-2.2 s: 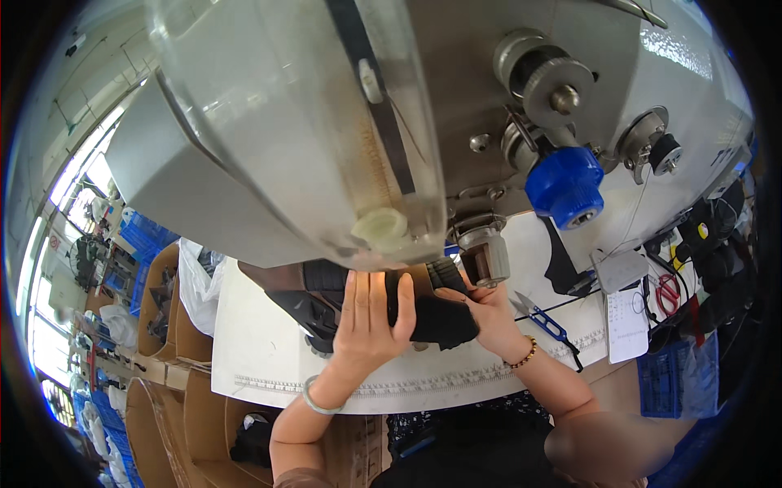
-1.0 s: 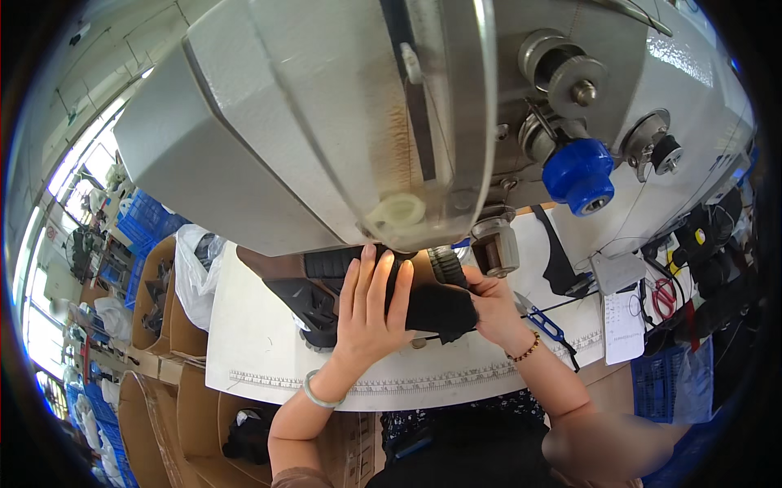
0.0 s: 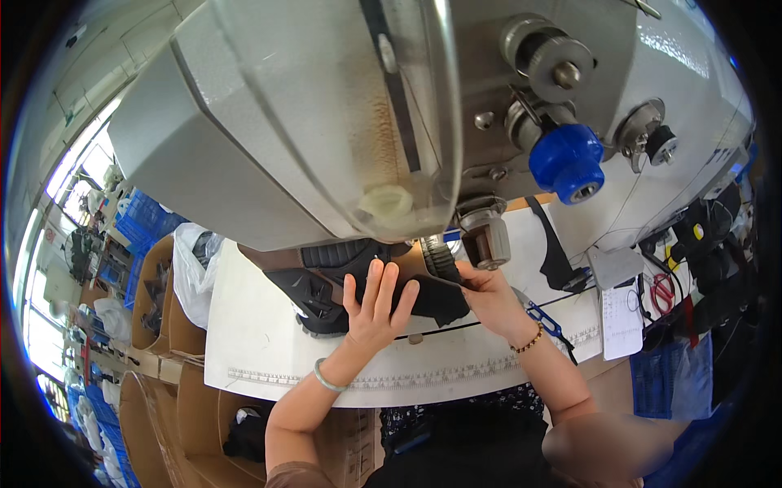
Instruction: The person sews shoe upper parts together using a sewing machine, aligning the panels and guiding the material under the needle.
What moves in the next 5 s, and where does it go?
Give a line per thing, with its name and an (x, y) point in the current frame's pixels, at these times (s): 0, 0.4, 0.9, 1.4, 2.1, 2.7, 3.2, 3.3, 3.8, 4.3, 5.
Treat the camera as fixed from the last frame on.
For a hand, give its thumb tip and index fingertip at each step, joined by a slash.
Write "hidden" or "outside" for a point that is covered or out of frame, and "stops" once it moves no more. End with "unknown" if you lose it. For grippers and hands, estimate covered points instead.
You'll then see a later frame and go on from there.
left hand: (405, 293)/(413, 278) (402, 301)/(406, 275) (402, 300)/(406, 274) (401, 299)/(406, 270) (399, 304)/(415, 284) (396, 308)/(415, 283) (391, 299)/(411, 273) (392, 297)/(411, 272) (387, 295)/(413, 268) (379, 300)/(418, 277) (418, 288)/(424, 274)
right hand: (443, 286)/(429, 275) (438, 293)/(425, 272) (446, 307)/(435, 290) (443, 297)/(437, 285) (456, 310)/(442, 287) (453, 303)/(452, 297) (450, 295)/(448, 294) (450, 294)/(450, 296) (449, 285)/(438, 274) (450, 309)/(435, 278) (451, 291)/(444, 288)

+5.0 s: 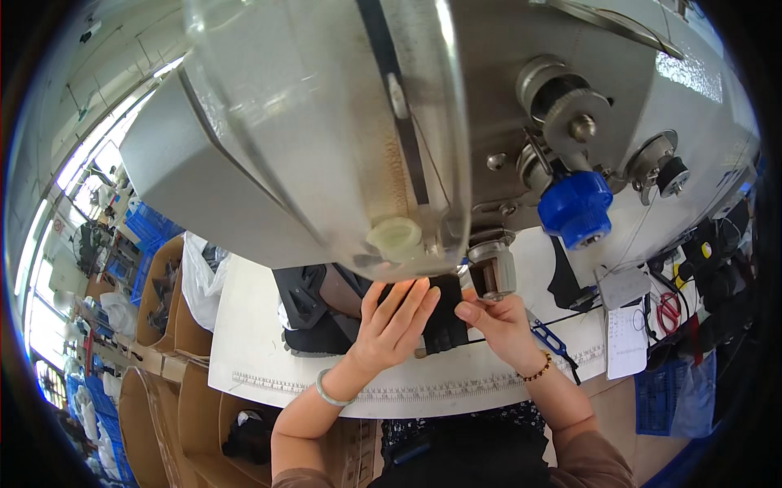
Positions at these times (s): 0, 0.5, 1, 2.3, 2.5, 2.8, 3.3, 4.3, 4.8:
black and brown shoe upper: (349, 303) (346, 297) (341, 298) (407, 310) (407, 306) (392, 312) (384, 312) (388, 304) (399, 289)
left hand: (426, 304)/(433, 291) (409, 308)/(428, 285) (398, 299)/(417, 285) (413, 301)/(424, 286) (411, 298)/(420, 284) (406, 295)/(414, 284) (404, 293)/(405, 284) (395, 285)/(400, 280) (405, 277)/(400, 257)
right hand: (458, 309)/(451, 305) (455, 309)/(445, 303) (437, 312)/(430, 307) (486, 203)/(465, 219) (490, 207)/(471, 228) (483, 224)/(480, 239) (480, 228)/(473, 232) (486, 204)/(473, 213) (477, 198)/(462, 198)

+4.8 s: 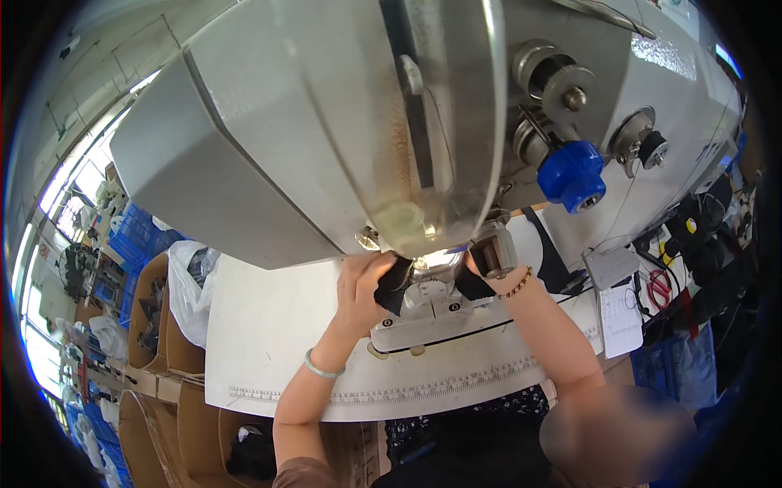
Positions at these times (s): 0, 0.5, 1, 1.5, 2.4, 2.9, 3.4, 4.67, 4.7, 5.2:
black and brown shoe upper: (391, 287) (320, 297) (316, 300) (310, 327) (303, 334) (300, 329) stops
left hand: (396, 274)/(390, 254) (372, 297)/(389, 264) (365, 302)/(381, 269) (341, 308)/(379, 281) (376, 314)/(402, 285) (373, 308)/(399, 277) (377, 308)/(400, 285) (374, 296)/(390, 274) (375, 296)/(389, 275) (373, 290)/(387, 270)
right hand: (462, 191)/(447, 192) (448, 197)/(439, 200) (409, 309)/(406, 312) (405, 312)/(399, 308) (417, 295)/(415, 315) (421, 288)/(407, 302) (420, 293)/(415, 308) (433, 306)/(416, 292) (433, 302)/(415, 291) (429, 296)/(414, 284)

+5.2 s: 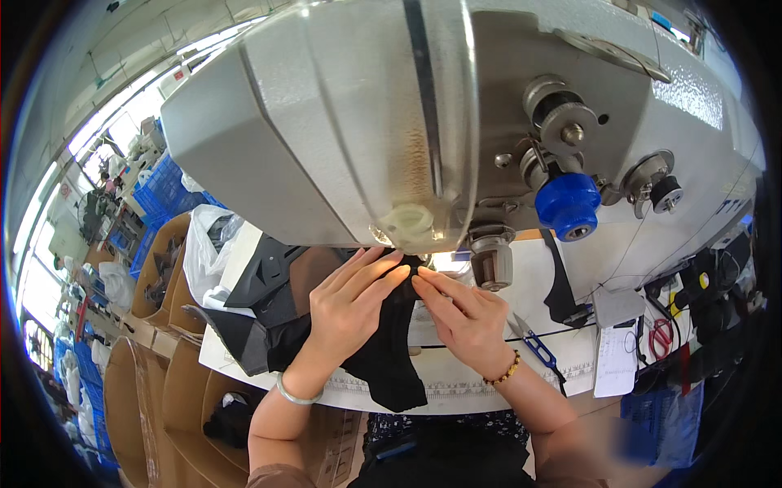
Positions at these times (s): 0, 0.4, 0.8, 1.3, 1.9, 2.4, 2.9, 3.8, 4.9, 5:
black and brown shoe upper: (304, 305) (313, 309) (336, 327) (340, 342) (364, 361) (364, 362) (371, 372) (373, 376) (389, 366) (387, 359)
left hand: (382, 283)/(398, 267) (393, 292)/(401, 265) (327, 323)/(322, 290) (411, 294)/(407, 261) (423, 289)/(388, 247) (417, 298)/(385, 239) (415, 316)/(386, 239) (416, 316)/(388, 238) (420, 296)/(382, 240) (418, 289)/(382, 241)
right hand: (434, 299)/(421, 284) (436, 296)/(426, 278) (441, 294)/(428, 278) (449, 295)/(437, 279) (466, 297)/(471, 285) (449, 284)/(428, 291) (420, 323)/(413, 334) (428, 332)/(431, 341) (437, 310)/(442, 321) (436, 305)/(441, 316)

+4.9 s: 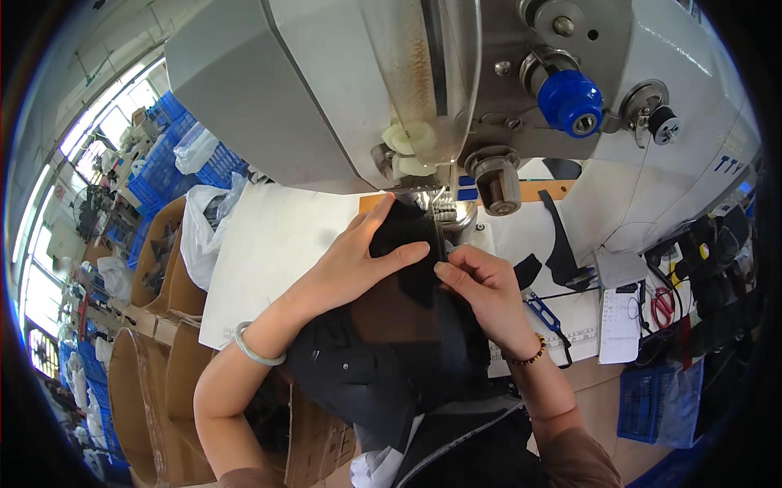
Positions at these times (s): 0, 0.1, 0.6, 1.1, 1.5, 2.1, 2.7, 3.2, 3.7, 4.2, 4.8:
black and brown shoe upper: (391, 327) (389, 320) (392, 320) (392, 319) (390, 324) (390, 316) (380, 293) (376, 290) (378, 286) (382, 287) (407, 298)
left hand: (421, 251)/(380, 198) (419, 244)/(381, 201) (416, 271)/(369, 205) (416, 273)/(371, 203) (416, 272)/(373, 202) (408, 272)/(371, 203) (406, 242)/(387, 212) (413, 250)/(396, 213) (414, 248)/(396, 217) (414, 244)/(410, 221) (399, 257)/(389, 224)
right hand: (439, 266)/(445, 278) (438, 260)/(444, 273) (442, 257)/(439, 271) (435, 265)/(435, 273) (438, 257)/(443, 273) (436, 256)/(446, 271) (429, 234)/(437, 245) (432, 235)/(440, 242) (437, 244)/(455, 242) (451, 263)/(463, 270) (468, 267)/(470, 267)

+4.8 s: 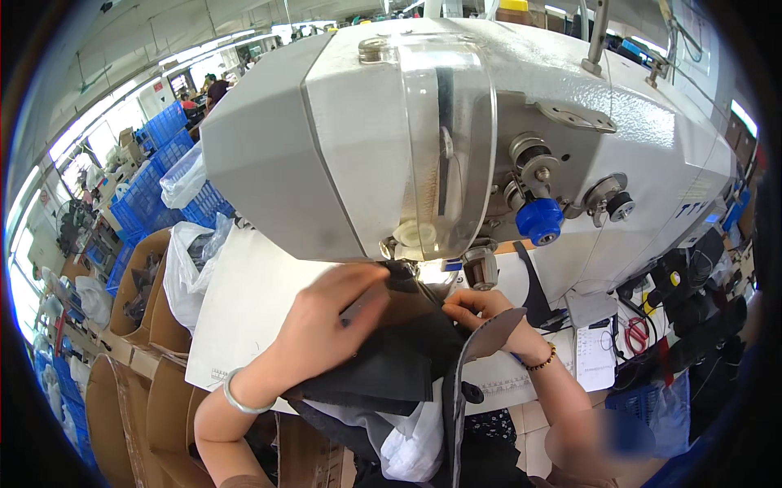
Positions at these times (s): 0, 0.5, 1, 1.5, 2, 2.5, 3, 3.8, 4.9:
black and brown shoe upper: (397, 348) (449, 341) (461, 349) (445, 367) (452, 374) (469, 365) (468, 365) (456, 353) (382, 368)
left hand: (393, 315)/(381, 285) (435, 409)/(485, 337) (456, 404)/(491, 337) (459, 404)/(434, 325) (431, 405)/(460, 342) (444, 392)/(461, 341) (439, 385)/(454, 348) (416, 383)/(443, 339) (363, 345)/(384, 317)
right hand: (450, 318)/(451, 318) (465, 266)/(460, 261) (487, 269)/(483, 269) (509, 460)/(459, 379) (464, 275)/(471, 285) (456, 262)/(465, 270) (452, 267)/(453, 268) (460, 272)/(453, 251) (453, 265)/(449, 281)

